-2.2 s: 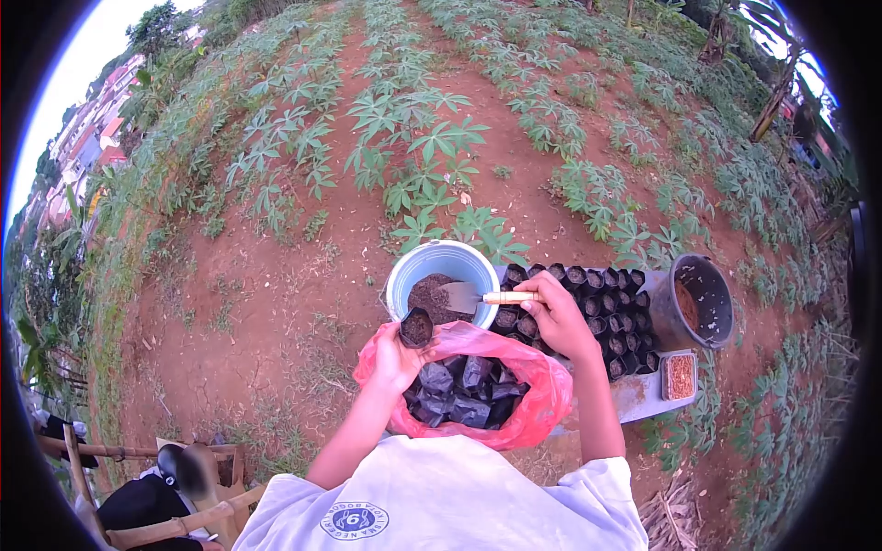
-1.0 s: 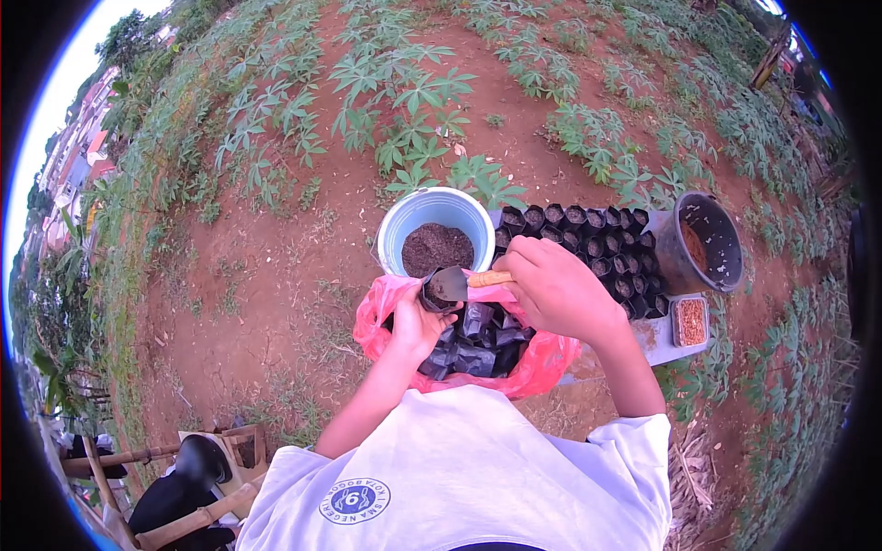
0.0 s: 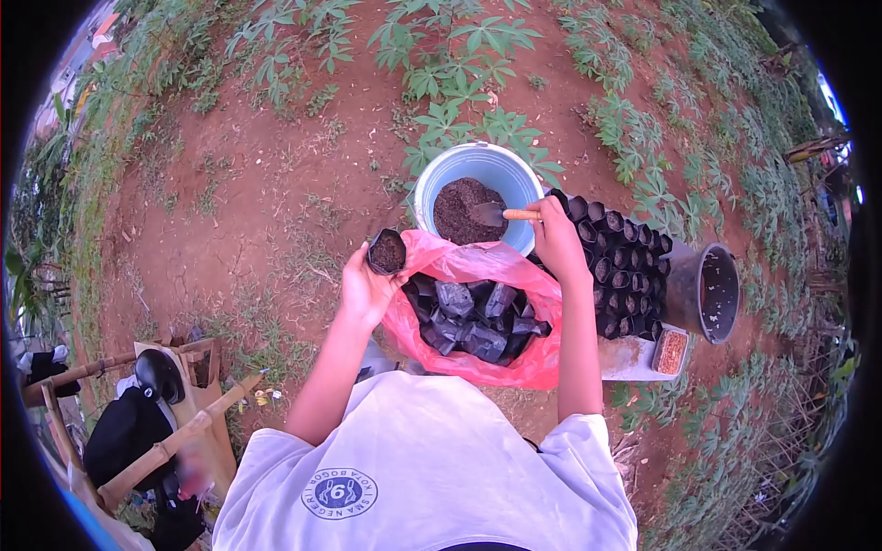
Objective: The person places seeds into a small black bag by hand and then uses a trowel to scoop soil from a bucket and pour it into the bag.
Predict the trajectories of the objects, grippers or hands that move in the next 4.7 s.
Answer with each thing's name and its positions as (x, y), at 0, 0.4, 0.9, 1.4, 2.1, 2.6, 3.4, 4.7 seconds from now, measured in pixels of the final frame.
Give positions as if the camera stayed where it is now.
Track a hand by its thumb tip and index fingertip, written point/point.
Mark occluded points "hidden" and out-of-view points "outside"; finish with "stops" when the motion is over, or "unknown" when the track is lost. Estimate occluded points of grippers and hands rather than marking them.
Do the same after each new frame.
small trowel with wooden handle: (506, 215) (491, 203) (483, 212) (482, 208) (473, 214) (494, 214) (528, 302) (557, 243)
small black seedling bag: (387, 252) (364, 242) (333, 227) (320, 221) (343, 226) (360, 239) (453, 283) (422, 255)
left hand: (363, 245)/(394, 240) (343, 233)/(372, 229) (315, 221)/(343, 216) (303, 213)/(330, 209) (325, 216)/(353, 214) (339, 231)/(372, 229) (437, 266)/(466, 265) (404, 238)/(438, 237)
right hand: (536, 221)/(534, 210) (517, 214)/(511, 205) (507, 221)/(503, 212) (507, 218)/(505, 209) (496, 219)/(495, 212) (521, 224)/(519, 216) (563, 314)/(563, 301) (592, 267)/(597, 255)

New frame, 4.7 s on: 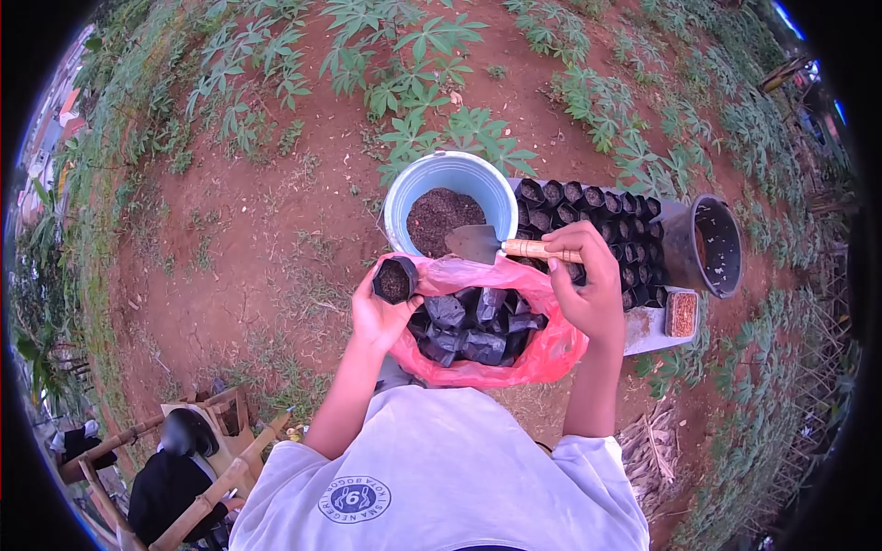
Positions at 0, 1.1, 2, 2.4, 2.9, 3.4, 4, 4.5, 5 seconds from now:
small trowel with wooden handle: (510, 247) (452, 202) (449, 221) (453, 224) (454, 223) (453, 221) (484, 241) (510, 282) (536, 305)
small black seedling bag: (394, 280) (339, 244) (345, 246) (340, 245) (338, 245) (339, 251) (394, 267) (435, 290) (460, 304)
left hand: (374, 267)/(406, 260) (323, 235)/(353, 229) (330, 238)/(358, 236) (326, 237)/(353, 234) (324, 238)/(353, 235) (325, 244)/(354, 239) (376, 257)/(407, 255) (416, 281)/(445, 276) (437, 296)/(461, 289)
right hand: (553, 263)/(554, 249) (476, 208)/(470, 198) (466, 224)/(467, 213) (480, 221)/(480, 212) (484, 222)/(483, 210) (486, 219)/(485, 209) (532, 240)/(526, 228) (560, 275)/(555, 260) (568, 305)/(570, 287)

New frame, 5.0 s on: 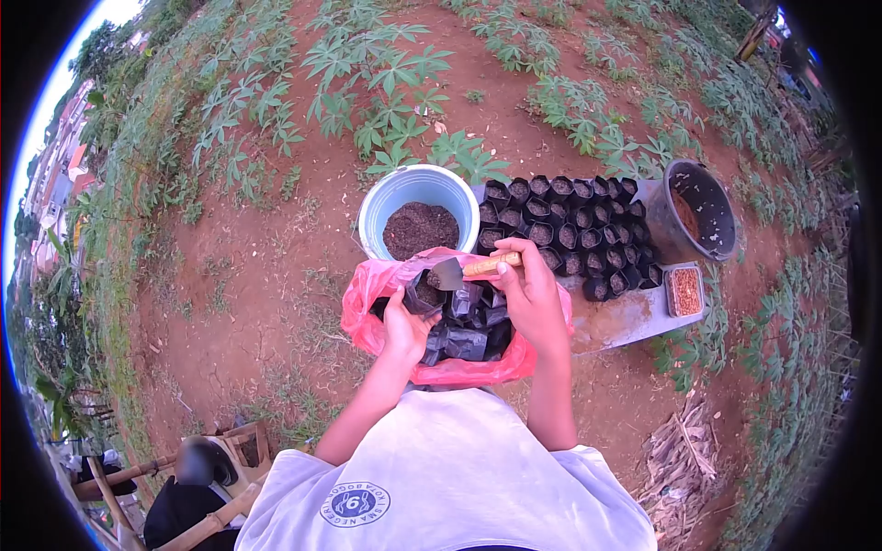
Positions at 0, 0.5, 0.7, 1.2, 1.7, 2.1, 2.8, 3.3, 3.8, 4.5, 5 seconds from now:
small trowel with wooden handle: (470, 269) (466, 286) (465, 285) (462, 248) (430, 221) (418, 217) (416, 217) (410, 221) (413, 232) (418, 238) (422, 234)
small black seedling bag: (423, 293) (431, 296) (428, 295) (403, 285) (348, 276) (339, 267) (329, 255) (327, 258) (322, 261) (320, 265) (323, 269)
left hand: (400, 287)/(423, 279) (410, 289)/(434, 281) (406, 288)/(430, 281) (378, 281)/(400, 271) (327, 274)/(351, 262) (321, 263)/(343, 254) (313, 248)/(336, 243) (310, 252)/(333, 246) (306, 254)/(329, 249) (304, 260)/(327, 253) (306, 267)/(329, 256)
right hand: (504, 265)/(502, 247) (496, 293)/(490, 268) (496, 293)/(490, 268) (503, 257)/(500, 238) (457, 228)/(454, 216) (436, 220)/(435, 211) (433, 219)/(435, 212) (427, 223)/(427, 218) (436, 225)/(437, 222) (442, 225)/(442, 224) (452, 219)/(449, 219)

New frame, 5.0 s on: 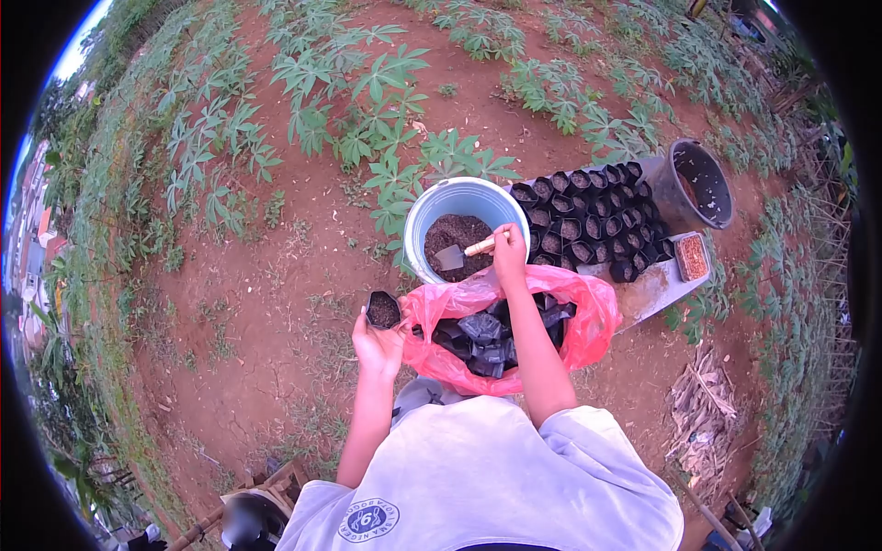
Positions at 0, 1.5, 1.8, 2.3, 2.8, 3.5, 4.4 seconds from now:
small trowel with wooden handle: (470, 251) (542, 278) (558, 287) (558, 275) (507, 236) (458, 219) (470, 250)
small black seedling bag: (383, 310) (475, 307) (483, 306) (478, 311) (447, 314) (393, 303) (389, 285)
left hand: (362, 311)/(387, 295) (452, 309)/(467, 293) (460, 310)/(476, 293) (458, 315)/(480, 297) (429, 316)/(456, 299) (377, 306)/(400, 290) (373, 285)/(399, 273)
right hand: (498, 232)/(496, 232) (570, 261)/(568, 251) (578, 280)/(576, 266) (583, 278)/(582, 261) (531, 240)/(525, 224) (472, 222)/(462, 204) (489, 253)/(488, 236)

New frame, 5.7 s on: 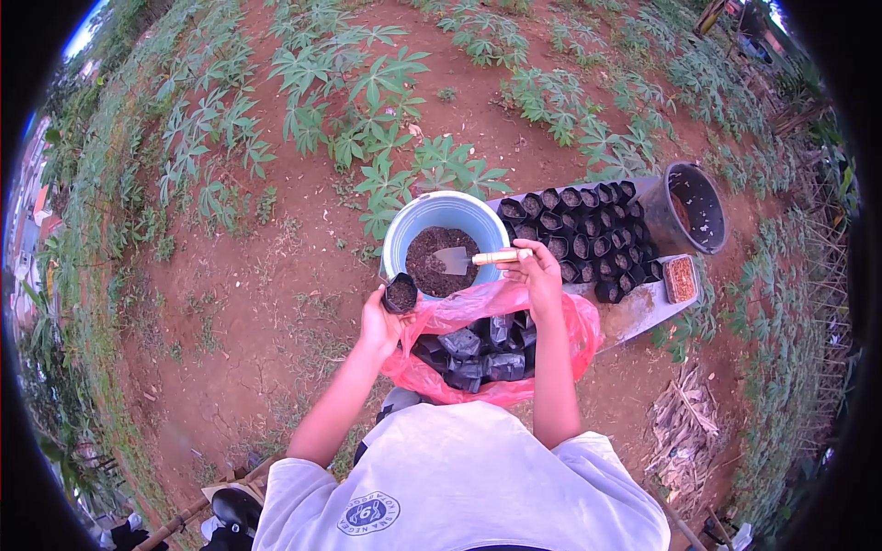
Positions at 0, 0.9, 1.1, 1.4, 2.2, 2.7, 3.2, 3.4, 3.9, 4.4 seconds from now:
small trowel with wooden handle: (477, 259) (502, 311) (497, 320) (500, 310) (453, 270) (452, 272) (449, 273) (443, 271) stops
small black seedling bag: (400, 295) (451, 319) (452, 323) (443, 327) (395, 335) (386, 325) (375, 315) (374, 314) (371, 309) (375, 316)
left hand: (381, 288)/(408, 286) (434, 314)/(462, 305) (433, 319)/(463, 307) (421, 326)/(450, 314) (375, 335)/(399, 325) (367, 321)/(390, 314) (356, 311)/(382, 306) stops
right hand: (523, 251)/(515, 243) (529, 315)/(516, 299) (531, 331)/(510, 320) (539, 317)/(522, 306) (474, 265)/(468, 257) (477, 265)/(473, 259) (473, 266)/(469, 259) (467, 266)/(460, 257) (467, 257)/(459, 252) (473, 251)/(467, 246)

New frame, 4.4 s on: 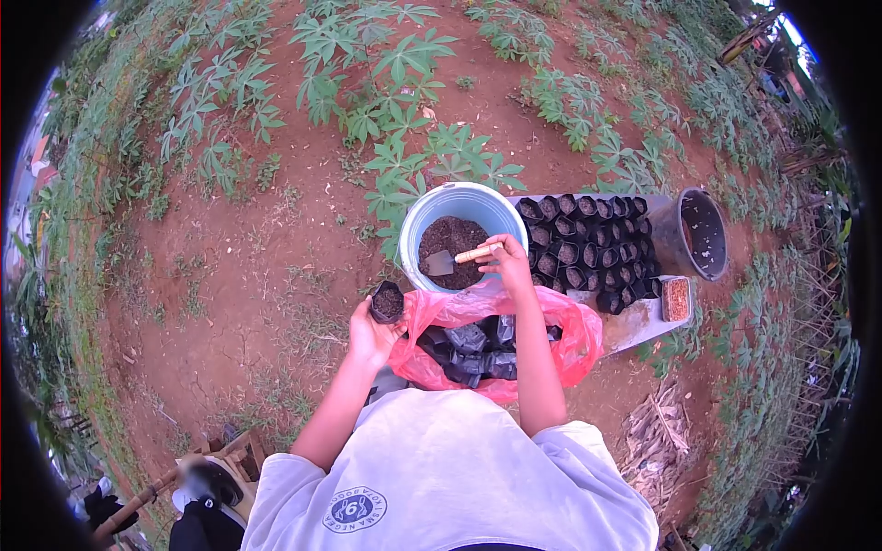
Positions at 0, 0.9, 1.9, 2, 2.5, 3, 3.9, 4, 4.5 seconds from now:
small trowel with wooden handle: (460, 258) (519, 283) (518, 316) (519, 317) (509, 259) (468, 259) (465, 264) stops
small black seedling bag: (387, 303) (443, 309) (456, 316) (456, 315) (435, 316) (403, 309) (392, 293) stops
left hand: (366, 298)/(397, 294) (419, 300)/(446, 294) (435, 309)/(462, 298) (436, 309)/(465, 299) (413, 311)/(442, 303) (383, 305)/(409, 296) (370, 287)/(398, 282) stops
right hand: (493, 247)/(487, 242) (571, 262)/(562, 257) (539, 315)/(544, 298) (538, 318)/(545, 302) (540, 259)/(541, 252) (494, 261)/(489, 250) (493, 262)/(490, 253) stops

